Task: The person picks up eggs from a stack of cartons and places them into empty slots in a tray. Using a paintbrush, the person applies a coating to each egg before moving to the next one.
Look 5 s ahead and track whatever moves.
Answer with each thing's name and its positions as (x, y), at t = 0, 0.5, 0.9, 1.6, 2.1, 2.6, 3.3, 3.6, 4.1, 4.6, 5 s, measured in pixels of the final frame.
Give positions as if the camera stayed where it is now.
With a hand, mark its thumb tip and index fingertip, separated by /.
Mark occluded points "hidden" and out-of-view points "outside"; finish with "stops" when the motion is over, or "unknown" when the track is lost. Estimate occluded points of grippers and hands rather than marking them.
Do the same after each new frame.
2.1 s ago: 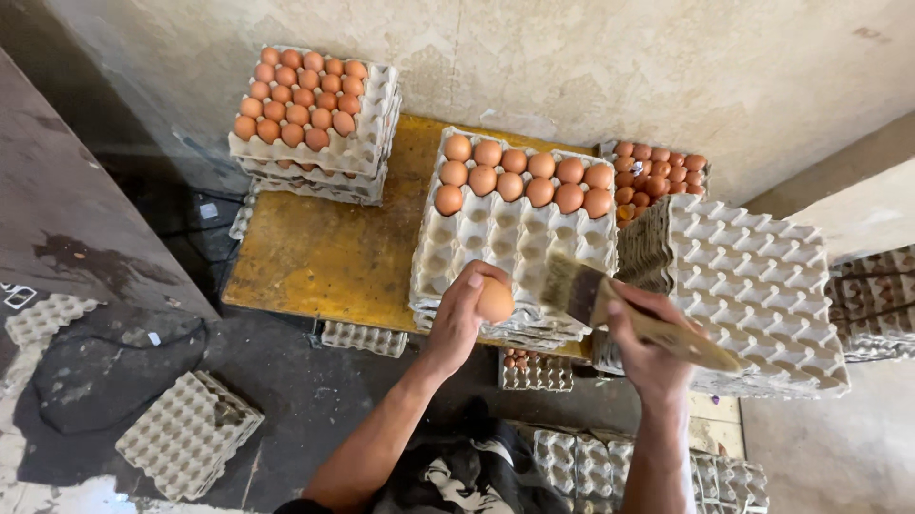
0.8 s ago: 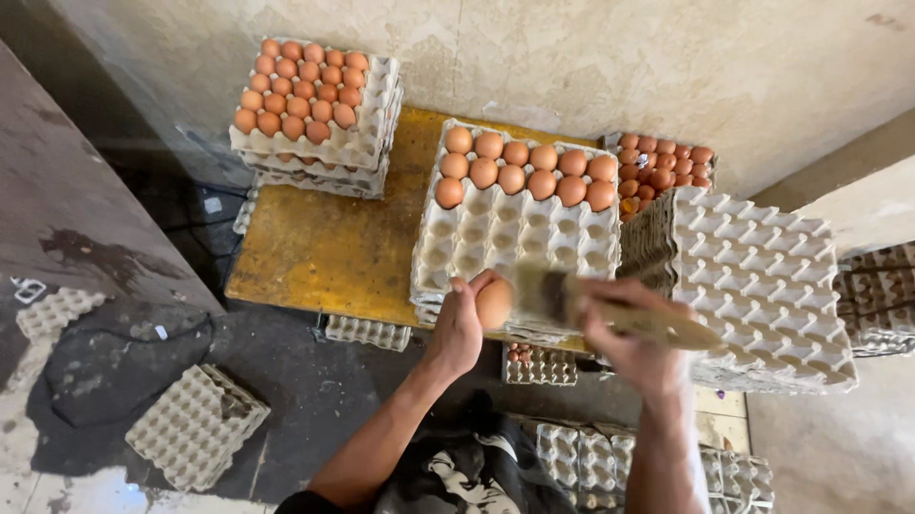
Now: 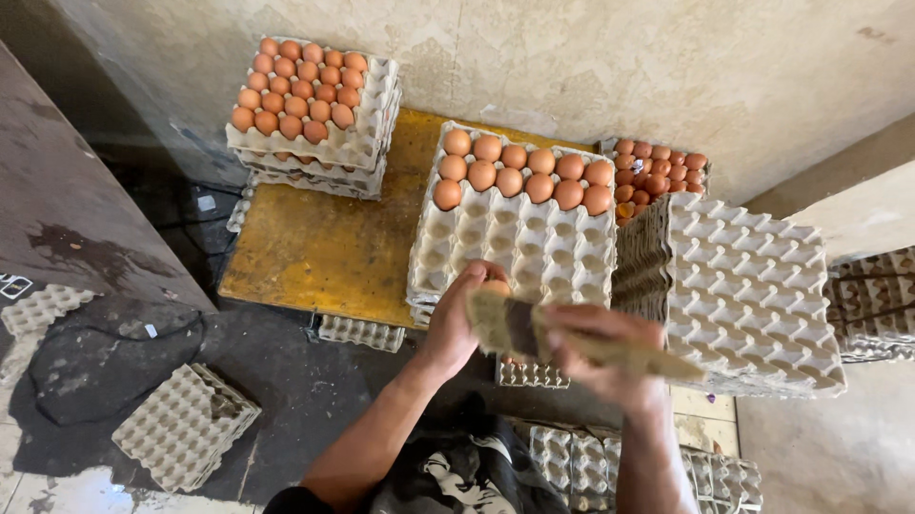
wooden-handled paintbrush: (560, 337) (606, 313) (585, 336) (642, 308) (635, 300) (628, 278) (577, 247) (485, 177) (425, 144) (456, 156) (458, 231)
brown egg: (493, 293) (478, 294) (484, 297) (487, 220) (471, 199) stops
brown egg: (315, 130) (315, 130) (315, 130) (315, 130) (315, 130) (315, 130) (315, 130) (315, 130) (315, 131) (298, 122) (384, 207)
left hand: (478, 267)/(505, 275) (466, 262)/(498, 277) (476, 258)/(503, 279) (501, 236)/(505, 210) (476, 212)/(483, 187) (472, 208)/(476, 203) (379, 239)/(381, 235) (332, 176)/(320, 162) (326, 136)/(307, 125) (273, 111)/(302, 106) (351, 196)/(407, 212)
right hand: (554, 329)/(561, 314) (565, 309)/(574, 294) (548, 331)/(550, 324) (641, 301)/(647, 291) (645, 296)/(645, 285) (637, 274)/(632, 262) (586, 240)/(576, 232) (490, 168)/(485, 159) (425, 135)/(425, 133) (462, 146)/(459, 139) (458, 234)/(459, 211)

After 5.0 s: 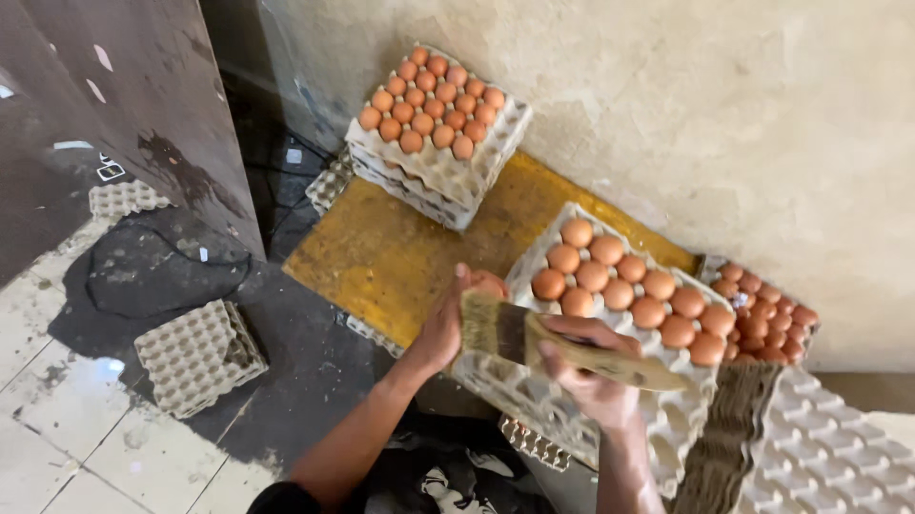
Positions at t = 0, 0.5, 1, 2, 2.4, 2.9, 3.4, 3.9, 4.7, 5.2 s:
wooden-handled paintbrush: (550, 341) (606, 415) (588, 446) (598, 465) (573, 470) (619, 455) (634, 475) (603, 512) (642, 478) (617, 503)
brown egg: (486, 290) (489, 402) (485, 396) (493, 389) (506, 393) (507, 401) (516, 406) (522, 406) (518, 417) (518, 416)
left hand: (460, 272)/(505, 299) (475, 368)/(507, 388) (476, 369)/(515, 394) (486, 361)/(514, 372) (494, 371)/(526, 387) (501, 368)/(529, 380) (510, 380)/(537, 388) (513, 385)/(544, 400) (518, 386)/(544, 405) (522, 390)/(545, 414)
right hand: (550, 345)/(560, 320) (575, 419)/(583, 400) (583, 434)/(597, 416) (578, 448)/(596, 434) (561, 465)/(579, 448) (595, 443)/(611, 434) (615, 457)/(631, 448) (583, 493)/(598, 476) (616, 464)/(630, 454) (598, 486)/(614, 467)

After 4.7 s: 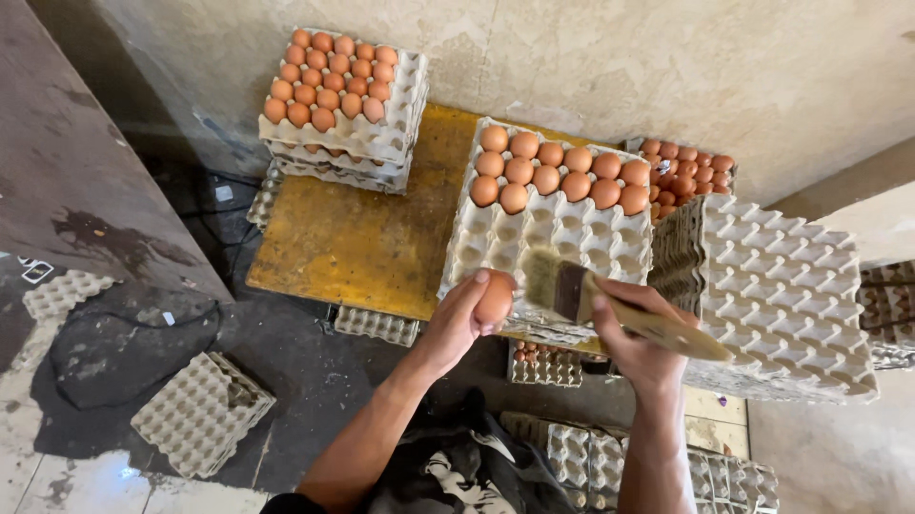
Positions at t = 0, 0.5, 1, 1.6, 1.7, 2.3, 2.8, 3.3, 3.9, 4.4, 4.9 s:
wooden-handled paintbrush: (608, 304) (595, 332) (575, 326) (596, 321) (567, 327) (603, 309) (573, 323) (610, 291) (602, 313) (696, 315) (696, 311)
brown egg: (493, 298) (492, 296) (487, 290) (488, 287) (493, 281) (489, 284) (492, 284) (499, 295) (512, 287) (548, 196) (547, 201)
left hand: (483, 271)/(512, 281) (486, 271)/(515, 287) (472, 261)/(521, 285) (489, 271)/(501, 270) (478, 261)/(510, 266) (476, 252)/(508, 279) (471, 255)/(519, 269) (474, 260)/(514, 279) (495, 264)/(531, 284) (551, 219)/(561, 180) (548, 230)/(551, 199)
right hand: (584, 302)/(593, 290) (576, 325)/(584, 306) (561, 320)/(570, 303) (578, 313)/(585, 298) (556, 325)/(565, 308) (583, 306)/(590, 293) (572, 318)/(575, 303) (589, 294)/(594, 282) (587, 309)/(597, 293) (714, 309)/(713, 310) (710, 307)/(710, 305)

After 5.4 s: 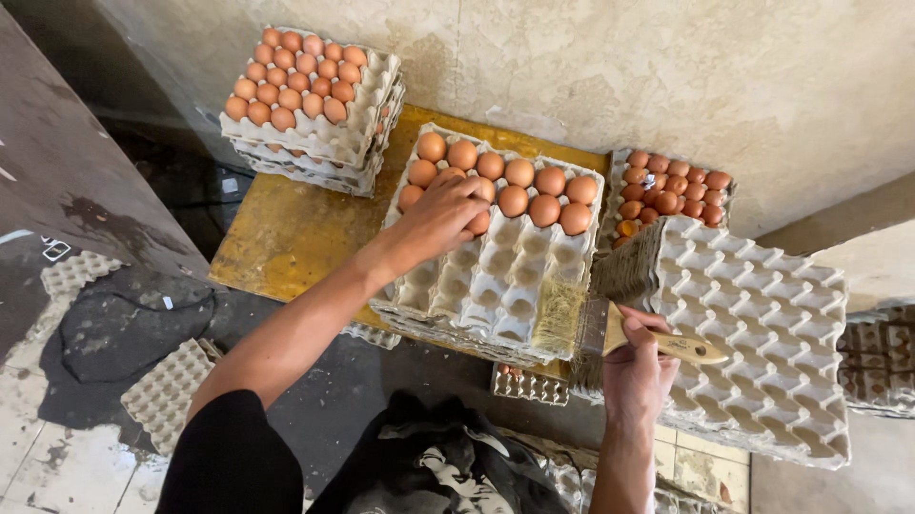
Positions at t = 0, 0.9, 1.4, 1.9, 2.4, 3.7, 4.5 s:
wooden-handled paintbrush: (619, 330) (542, 266) (372, 115) (346, 104) (408, 171) (506, 366) (478, 328)
brown egg: (282, 119) (282, 119) (282, 119) (256, 100) (310, 160) (415, 321) (363, 306)
left hand: (472, 244)/(486, 218) (341, 271)/(351, 269) (275, 125)/(255, 112) (252, 106)/(252, 101) (286, 134)/(333, 167) (397, 309)/(441, 317) (348, 286)/(393, 292)
right hand: (631, 325)/(631, 319) (557, 261)/(550, 251) (369, 108)/(372, 102) (344, 100)/(347, 98) (397, 172)/(410, 161) (494, 374)/(502, 339) (479, 318)/(463, 311)

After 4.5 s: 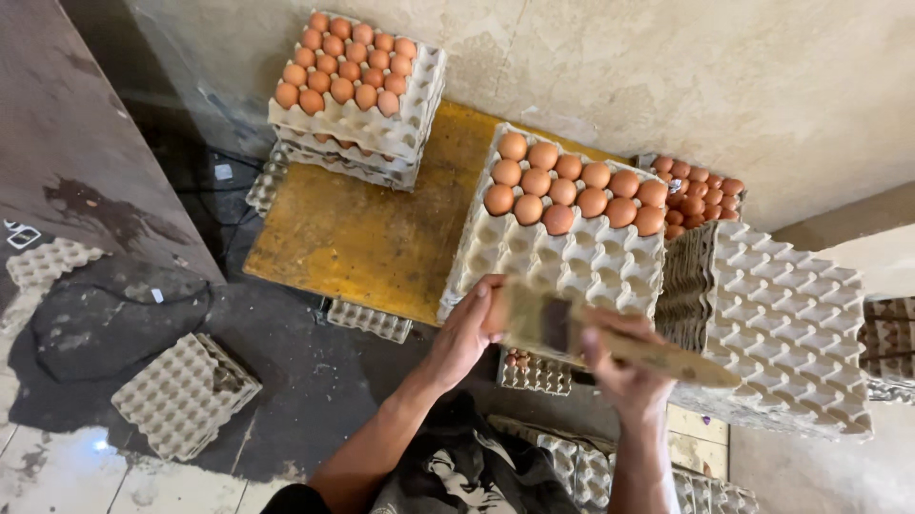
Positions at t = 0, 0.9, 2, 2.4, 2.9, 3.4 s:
wooden-handled paintbrush: (598, 333) (613, 340) (643, 327) (616, 330) (612, 306) (624, 318)
brown egg: (495, 310) (498, 296) (525, 309) (513, 311) (507, 314) (500, 314)
left hand: (486, 290)/(522, 296) (476, 269)/(513, 288) (515, 295)/(533, 292) (503, 297)/(522, 291) (485, 287)/(512, 294) (480, 280)/(506, 296)
right hand: (589, 322)/(589, 316) (606, 332)/(611, 314) (628, 328)/(632, 306) (609, 328)/(606, 309) (590, 307)/(596, 295) (596, 308)/(603, 296)

